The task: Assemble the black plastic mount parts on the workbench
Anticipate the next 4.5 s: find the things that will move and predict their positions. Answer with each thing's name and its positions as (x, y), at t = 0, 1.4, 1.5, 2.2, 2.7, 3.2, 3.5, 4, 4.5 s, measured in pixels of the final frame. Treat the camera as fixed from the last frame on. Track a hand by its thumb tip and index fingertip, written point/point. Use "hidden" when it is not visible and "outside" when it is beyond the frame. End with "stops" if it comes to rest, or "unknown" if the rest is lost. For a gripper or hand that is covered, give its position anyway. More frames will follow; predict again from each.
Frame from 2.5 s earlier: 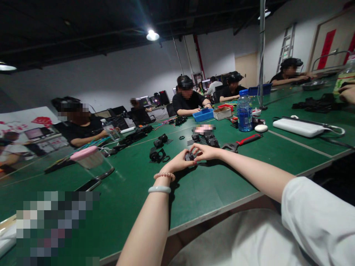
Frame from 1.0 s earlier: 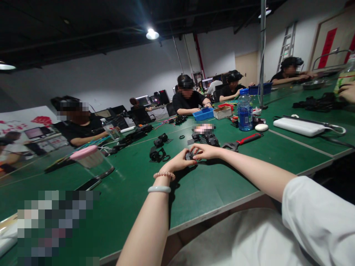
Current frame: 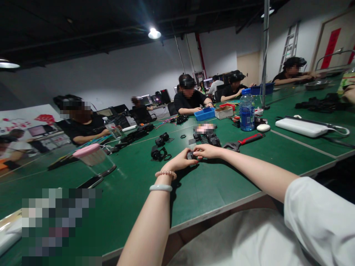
right hand: (194, 155)/(193, 155) (195, 158)/(192, 153) (195, 157)/(192, 154) (195, 156)/(192, 154) (198, 161)/(192, 152) (197, 160)/(192, 152) (196, 159)/(192, 152) (195, 157)/(192, 154) (195, 156)/(192, 155)

